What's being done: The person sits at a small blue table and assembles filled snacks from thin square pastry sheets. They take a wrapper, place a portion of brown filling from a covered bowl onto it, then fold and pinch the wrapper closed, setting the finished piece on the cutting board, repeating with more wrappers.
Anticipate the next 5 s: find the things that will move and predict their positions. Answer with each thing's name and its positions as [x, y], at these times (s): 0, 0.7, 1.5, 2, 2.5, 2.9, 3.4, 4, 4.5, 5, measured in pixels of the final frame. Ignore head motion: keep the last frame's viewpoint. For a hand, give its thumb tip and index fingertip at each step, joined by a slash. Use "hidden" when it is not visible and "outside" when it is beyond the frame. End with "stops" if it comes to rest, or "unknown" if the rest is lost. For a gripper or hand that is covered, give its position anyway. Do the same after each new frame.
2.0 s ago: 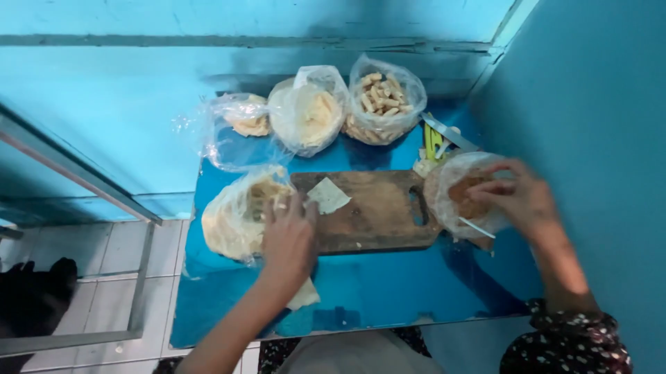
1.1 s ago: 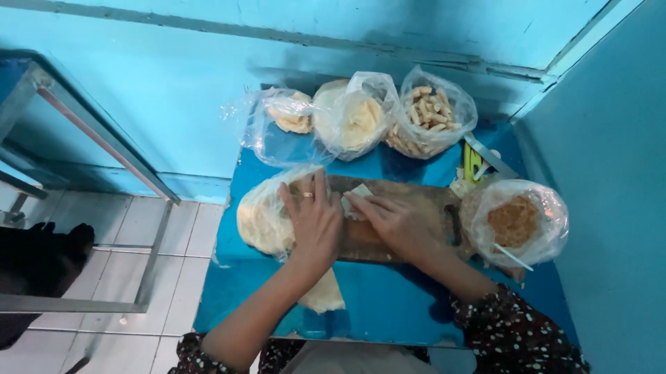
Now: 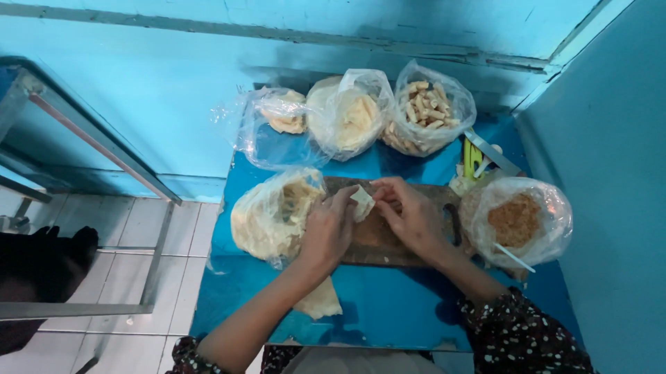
thin square pastry wrapper: [361, 204] [357, 212] [357, 212] [355, 223] [365, 227] [355, 232] [358, 235] [356, 231] [344, 226] [342, 230]
left hand: [350, 207]/[354, 187] [344, 226]/[342, 220] [347, 223]/[344, 213] [344, 228]/[346, 216] [354, 234]/[353, 224] [350, 243]/[346, 233] [348, 241]/[347, 227] [346, 235]/[346, 221] [296, 217]/[296, 197] [286, 298]/[279, 279]
right hand: [378, 203]/[377, 182] [364, 216]/[362, 197] [361, 228]/[359, 210] [359, 227]/[355, 209] [367, 236]/[367, 213] [363, 241]/[363, 231] [363, 240]/[363, 228] [362, 233]/[362, 217] [354, 198]/[349, 181] [360, 226]/[345, 201]

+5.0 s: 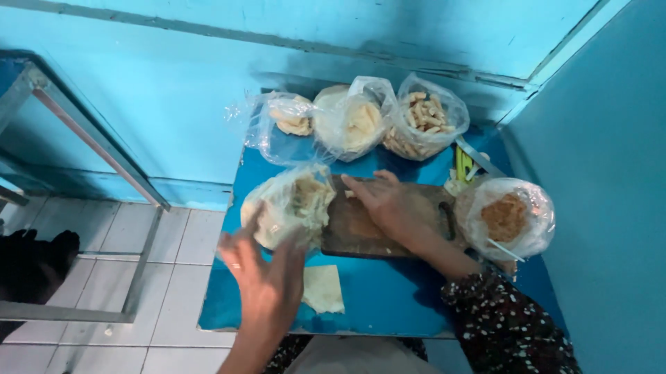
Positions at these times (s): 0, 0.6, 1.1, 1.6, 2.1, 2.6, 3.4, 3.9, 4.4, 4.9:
stack of pale pastry wrappers: [323, 288] [323, 288] [317, 297] [349, 231] [360, 226] [388, 248] [353, 284] [450, 246] [374, 210] [368, 216]
left hand: [301, 251]/[296, 231] [310, 281]/[301, 263] [267, 278]/[255, 271] [274, 282]/[257, 265] [278, 279]/[263, 266] [301, 267]/[291, 246] [237, 275]/[223, 258] [360, 252]/[355, 220] [352, 211]/[368, 211] [374, 223]/[372, 212]
right hand: [362, 199]/[350, 175] [385, 200]/[377, 199] [331, 299]/[316, 268] [358, 227]/[353, 193] [373, 222]/[369, 188] [401, 246]/[393, 213] [360, 292]/[352, 268] [462, 249]/[456, 215] [389, 228]/[390, 204] [386, 214]/[383, 210]

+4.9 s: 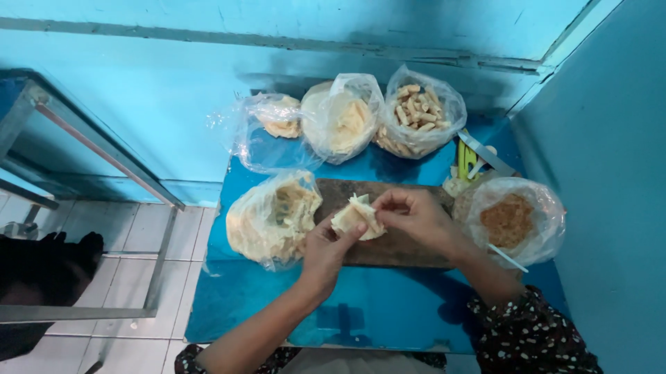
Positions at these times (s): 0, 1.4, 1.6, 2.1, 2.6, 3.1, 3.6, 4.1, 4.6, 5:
stack of pale pastry wrappers: [357, 218] [262, 289] stops
thin stack of pale pastry wrappers: hidden [343, 243] [345, 237] [339, 241] [307, 236] [333, 242] [315, 240] [308, 243] [310, 241] [322, 244]
thin square pastry wrapper: hidden hidden hidden hidden [349, 195] [349, 197] [368, 190] [339, 216] [336, 224] [341, 225]
left hand: [362, 227]/[362, 214] [333, 245]/[330, 233] [334, 246]/[333, 230] [322, 248]/[325, 242] [293, 246]/[294, 239] [315, 253]/[314, 243] [298, 256]/[297, 245] [292, 258]/[291, 246] [294, 256]/[292, 244] [302, 253]/[301, 243]
right hand: [377, 216]/[374, 211] [353, 237]/[349, 233] [351, 236]/[349, 230] [357, 225]/[358, 218] [366, 224]/[350, 204] [362, 208]/[360, 189] [373, 210]/[371, 193] [361, 209]/[356, 189] [360, 223]/[362, 213] [361, 229]/[357, 214]

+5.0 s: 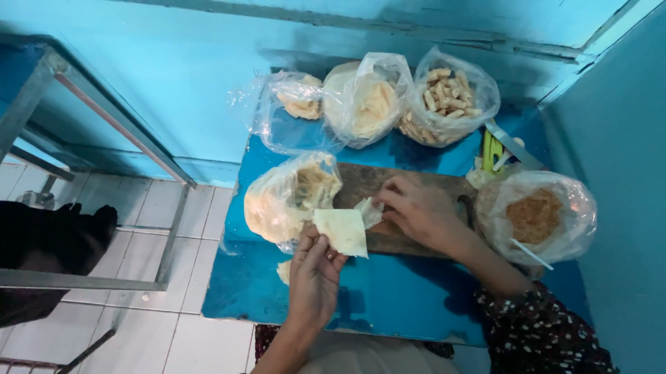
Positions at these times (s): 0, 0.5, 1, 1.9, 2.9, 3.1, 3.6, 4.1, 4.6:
thin stack of pale pastry wrappers: [341, 231] [346, 230] [351, 223] [348, 234] [336, 231] [334, 231] [318, 233] [326, 235] [327, 238]
thin square pastry wrapper: [369, 212] [381, 221] [376, 216] [376, 216] [376, 216] [376, 216] [373, 230] [372, 212] [370, 208]
left hand: [322, 239]/[320, 228] [327, 238]/[323, 231] [343, 245]/[342, 236] [337, 241]/[336, 237] [326, 241]/[327, 229] [323, 241]/[325, 229] [307, 244]/[306, 233] [314, 245]/[313, 230] [315, 247]/[313, 231]
right hand: [383, 218]/[379, 202] [370, 210]/[372, 199] [362, 239]/[361, 223] [375, 221]/[369, 222] [372, 204]/[364, 181] [388, 198]/[386, 173] [385, 232]/[377, 214] [383, 208]/[383, 194] [381, 204]/[382, 192]

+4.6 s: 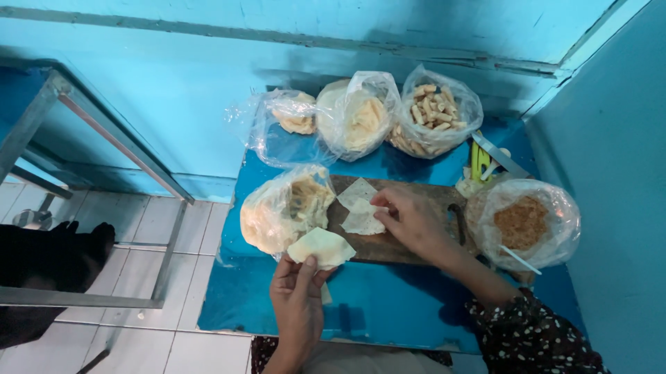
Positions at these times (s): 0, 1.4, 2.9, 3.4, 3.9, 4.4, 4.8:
thin stack of pale pastry wrappers: [322, 248] [325, 269] [342, 299] stops
thin square pastry wrapper: hidden [400, 187] hidden [373, 234] stops
left hand: [310, 258]/[308, 243] [313, 272]/[318, 267] [346, 227]/[354, 209] [346, 260]/[356, 233] [351, 263]/[356, 235] [366, 266]/[361, 242] [365, 233]/[358, 207]
right hand: [375, 214]/[375, 203] [415, 174]/[415, 168] [382, 228]/[379, 219] [382, 261]/[380, 252] [398, 227]/[389, 216] [322, 199]/[321, 195] [376, 183]/[362, 184]

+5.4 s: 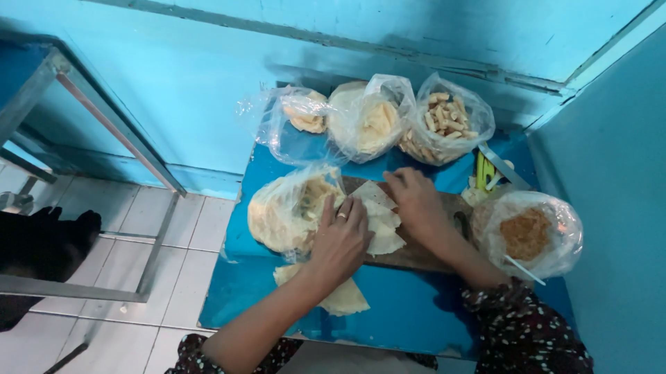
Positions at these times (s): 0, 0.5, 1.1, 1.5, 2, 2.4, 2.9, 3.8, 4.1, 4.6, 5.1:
left hand: [370, 234]/[360, 206] [371, 237]/[360, 209] [367, 236]/[361, 205] [364, 232]/[360, 222] [354, 245]/[342, 234] [355, 240]/[348, 232] [344, 247]/[347, 236] [333, 254]/[337, 235] [339, 253]/[343, 234] [337, 251]/[344, 236] [360, 243]/[359, 240]
right hand: [391, 204]/[381, 175] [401, 219]/[381, 209] [439, 252]/[425, 231] [500, 248]/[502, 228] [520, 231]/[534, 214] [377, 244]/[381, 222] [392, 259]/[382, 237] [400, 248]/[401, 218] [395, 247]/[394, 220] [394, 246]/[395, 218] [392, 246]/[397, 215]

